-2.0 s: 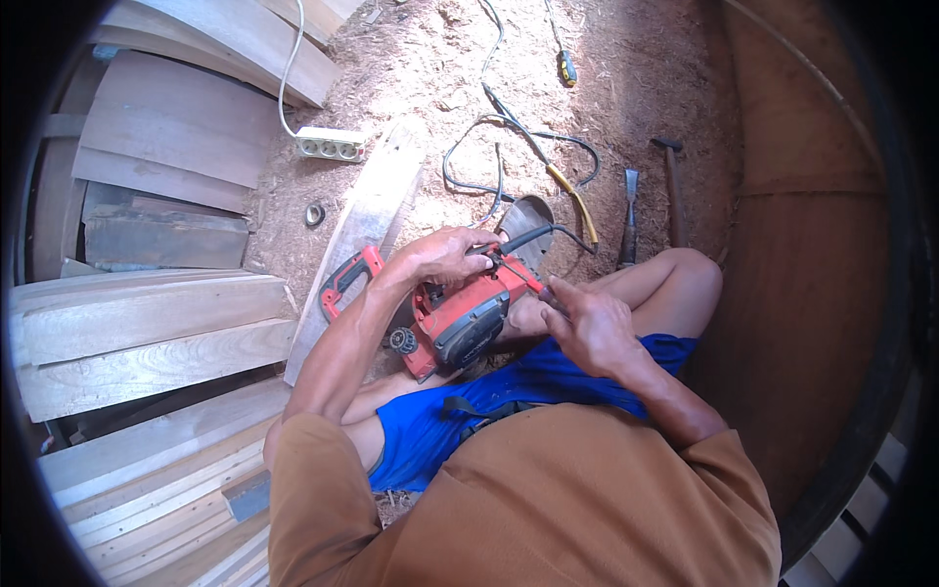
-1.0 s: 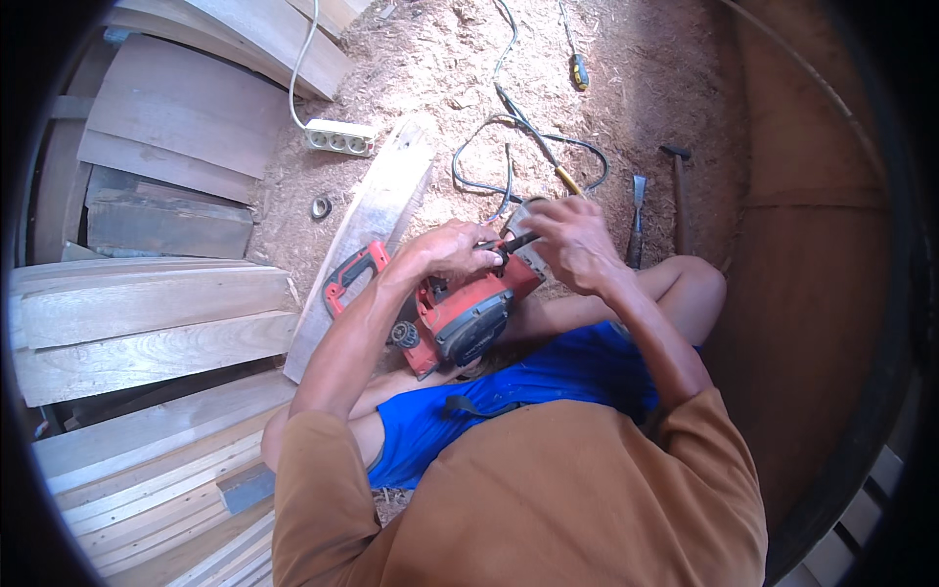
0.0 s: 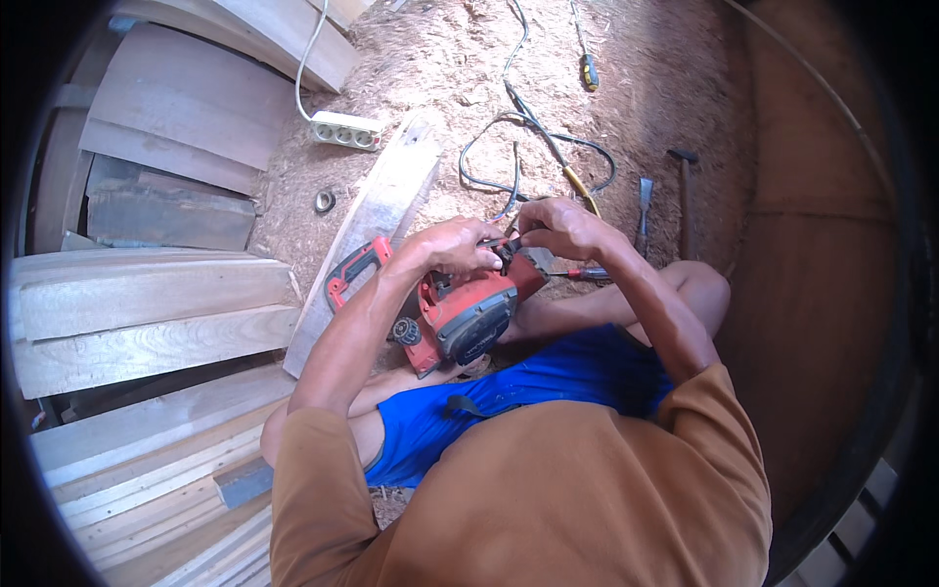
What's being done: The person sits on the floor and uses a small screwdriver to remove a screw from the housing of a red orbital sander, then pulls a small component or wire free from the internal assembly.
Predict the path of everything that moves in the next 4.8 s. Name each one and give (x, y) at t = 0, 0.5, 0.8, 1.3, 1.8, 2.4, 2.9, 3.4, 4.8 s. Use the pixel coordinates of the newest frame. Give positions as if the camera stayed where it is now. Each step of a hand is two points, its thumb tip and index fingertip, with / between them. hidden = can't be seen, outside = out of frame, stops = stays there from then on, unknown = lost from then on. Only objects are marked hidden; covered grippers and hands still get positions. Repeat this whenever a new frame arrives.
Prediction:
black power cord with rubber sleeve: (516, 242) (516, 245) (511, 237) (532, 220) (533, 219) (529, 225) (535, 221) (524, 211) (528, 211)
left hand: (497, 264)/(498, 255) (498, 270)/(498, 260) (489, 258)/(500, 222) (486, 247)/(500, 229) (490, 251)/(501, 233) (488, 249)/(502, 230) (487, 247)/(501, 224) (488, 249)/(499, 222) (484, 244)/(494, 229)
right hand: (528, 242)/(527, 232) (528, 241)/(521, 235) (525, 235)/(520, 224) (502, 260)/(516, 243) (502, 257)/(508, 240) (507, 256)/(516, 244) (516, 226)/(519, 238) (501, 217)/(508, 229) (508, 222)/(513, 232)

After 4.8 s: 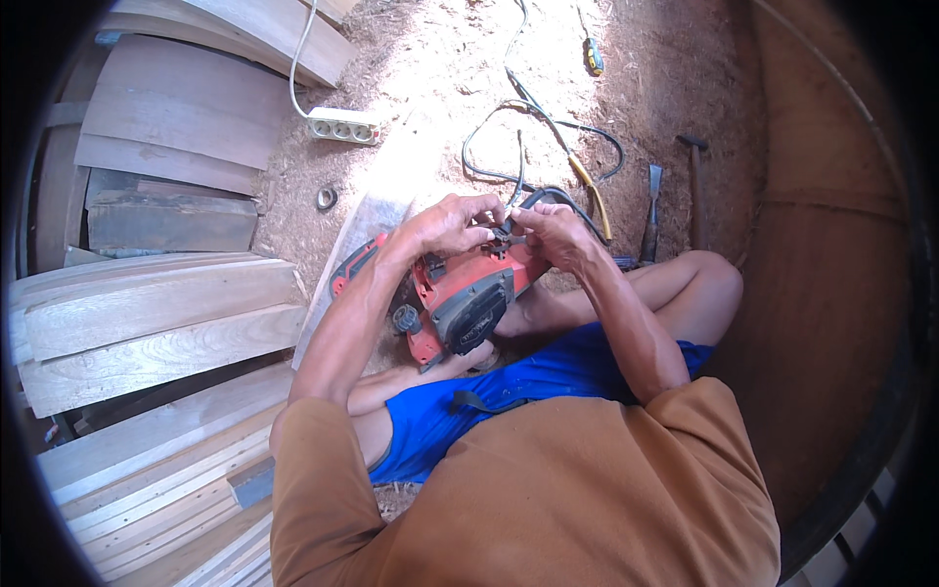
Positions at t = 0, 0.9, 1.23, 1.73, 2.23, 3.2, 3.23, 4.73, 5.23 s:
red electric planer/sander: (468, 296) (460, 302) (460, 301) (462, 297) (468, 302) (453, 288) (452, 288) (488, 329) (495, 322)
screwdriver with red and dark handle: (622, 263) (622, 263) (622, 263) (593, 260) (601, 256) (577, 300) (575, 300) (601, 254) (576, 255)
black power cord with rubber sleeve: (531, 201) (528, 210) (526, 205) (531, 211) (536, 220) (498, 203) (496, 203) (559, 276) (555, 264)
left hand: (487, 238)/(497, 222) (495, 226)/(513, 232) (496, 228)/(511, 231) (507, 225)/(506, 230) (506, 237)/(514, 237) (471, 221)/(482, 217) (471, 223)/(483, 215) (521, 304)/(535, 273) (520, 282)/(514, 258)
right hand: (511, 214)/(517, 225) (505, 250)/(505, 231) (506, 250)/(502, 226) (592, 265)/(594, 259) (613, 258)/(616, 251) (593, 303)/(577, 285) (594, 302)/(577, 284) (584, 264)/(596, 258) (570, 276)/(569, 261)

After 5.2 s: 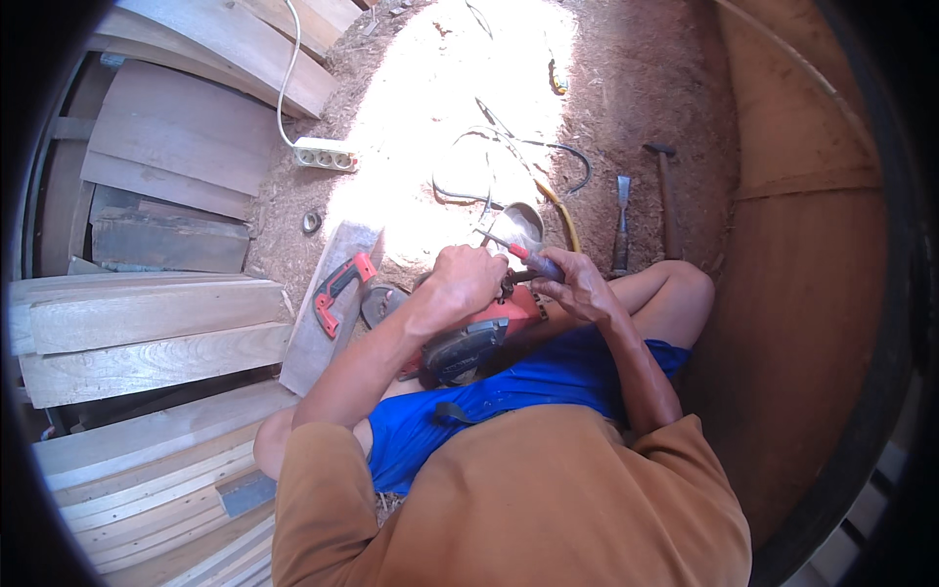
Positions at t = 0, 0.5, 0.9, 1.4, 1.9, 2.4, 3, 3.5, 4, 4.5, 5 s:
red electric planer/sander: (469, 335) (456, 329) (453, 325) (451, 323) (453, 323) (447, 320) (450, 323) (452, 320) (445, 312) (444, 314) (451, 329)
screwdriver with red and dark handle: (531, 260) (512, 246) (512, 228) (555, 213) (559, 210) (539, 195) (548, 203) stops
black power cord with rubber sleeve: (524, 276) (511, 273) (511, 266) (528, 253) (527, 252) (516, 251) (498, 265) (500, 262) (490, 253) (492, 255) (502, 275)
left hand: (492, 295)/(486, 273) (481, 282)/(495, 262) (505, 263)/(498, 262) (502, 266)/(499, 268) (498, 260)/(499, 267) (485, 264)/(494, 265) (482, 281)/(479, 262) (481, 283)/(478, 264) (472, 271)/(489, 245) (473, 269)/(485, 251) (480, 282)/(478, 254)
right hand: (539, 286)/(537, 273) (522, 275)/(517, 261) (521, 267)/(523, 254) (552, 248)/(554, 245) (553, 242)/(553, 238) (537, 235)/(535, 216) (509, 267)/(504, 260) (510, 267)/(507, 264) (498, 257)/(503, 251) (505, 258)/(496, 253) (517, 280)/(508, 270)

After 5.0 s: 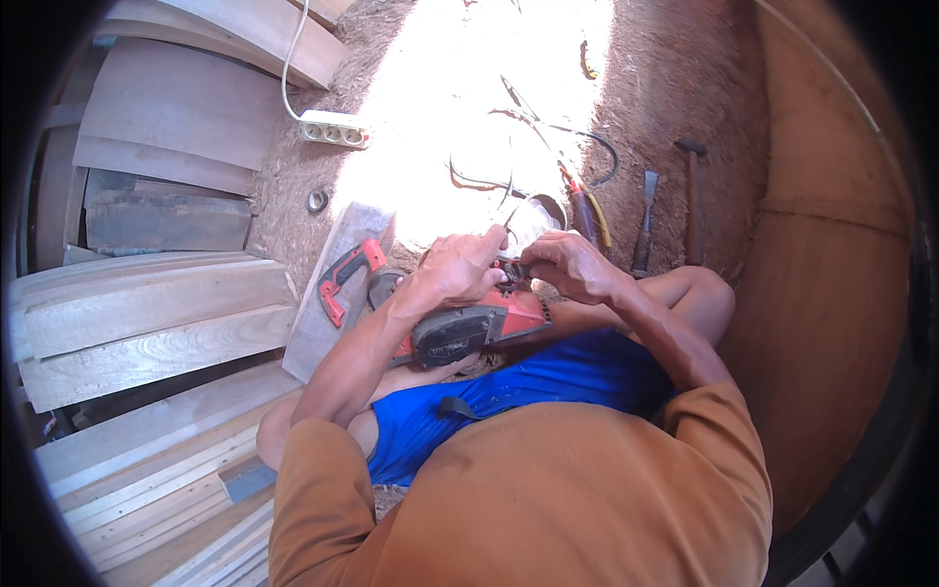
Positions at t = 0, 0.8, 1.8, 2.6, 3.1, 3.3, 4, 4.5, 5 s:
black power cord with rubber sleeve: (521, 270) (519, 270) (521, 266) (542, 253) (527, 262) (521, 261) (513, 247) (506, 252) (509, 258)
left hand: (496, 275)/(496, 245) (502, 279)/(499, 247) (517, 280)/(509, 256) (520, 280)/(516, 258) (507, 281)/(511, 250) (487, 269)/(503, 252) (486, 248)/(504, 236) (488, 250)/(503, 239) (491, 256)/(504, 237)
right hand: (536, 276)/(527, 265) (535, 273)/(535, 265) (532, 268)/(535, 259) (568, 244)/(571, 242) (547, 266)/(534, 256) (540, 261)/(530, 254) (534, 246)/(526, 237) (522, 254)/(517, 246) (524, 259)/(500, 243)

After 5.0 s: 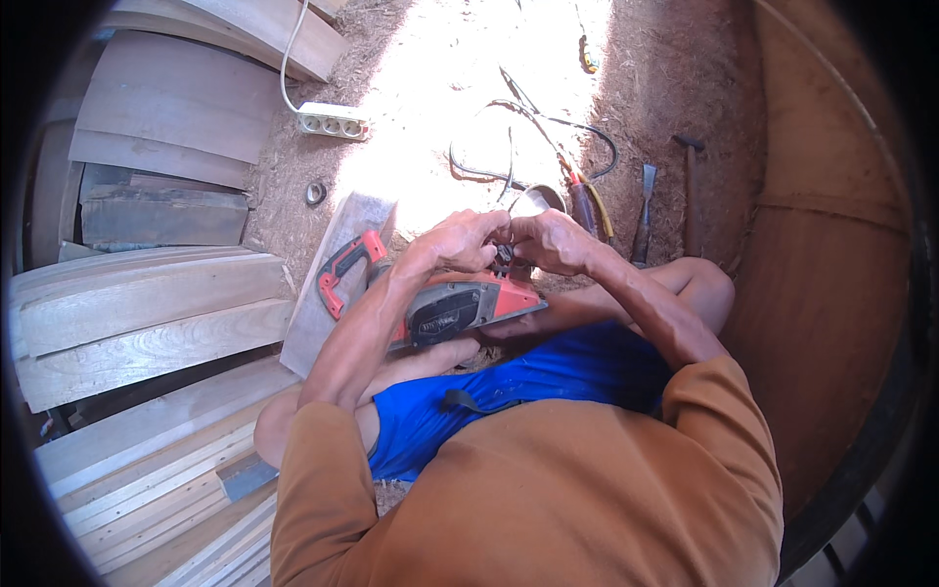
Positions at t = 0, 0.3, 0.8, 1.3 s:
black power cord with rubber sleeve: (508, 251) (517, 249) (530, 242) (512, 251)
left hand: (490, 249)/(503, 230) (507, 261)/(505, 238) (513, 262)/(509, 241) (497, 272)/(505, 240)
right hand: (523, 251)/(499, 236) (522, 251)/(517, 236) (552, 236)/(554, 230) (529, 255)/(523, 245)

